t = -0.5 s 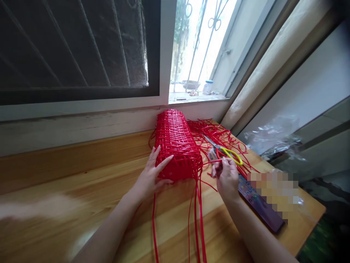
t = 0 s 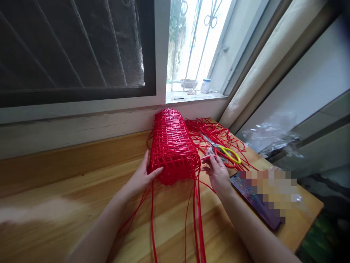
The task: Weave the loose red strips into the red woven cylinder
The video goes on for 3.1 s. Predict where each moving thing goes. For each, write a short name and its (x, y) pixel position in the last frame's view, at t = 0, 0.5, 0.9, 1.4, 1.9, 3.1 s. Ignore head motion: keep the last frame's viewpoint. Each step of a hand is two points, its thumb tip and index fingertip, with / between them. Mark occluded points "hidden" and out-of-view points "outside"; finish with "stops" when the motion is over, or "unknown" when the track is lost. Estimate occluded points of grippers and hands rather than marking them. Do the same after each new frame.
red woven cylinder: (173, 146) (173, 146) (174, 147) (166, 148) stops
right hand: (211, 156)/(209, 157) (210, 157)/(208, 162) (204, 159)/(204, 167) (190, 163)/(191, 167) (181, 169)/(189, 175) (180, 177)/(172, 168)

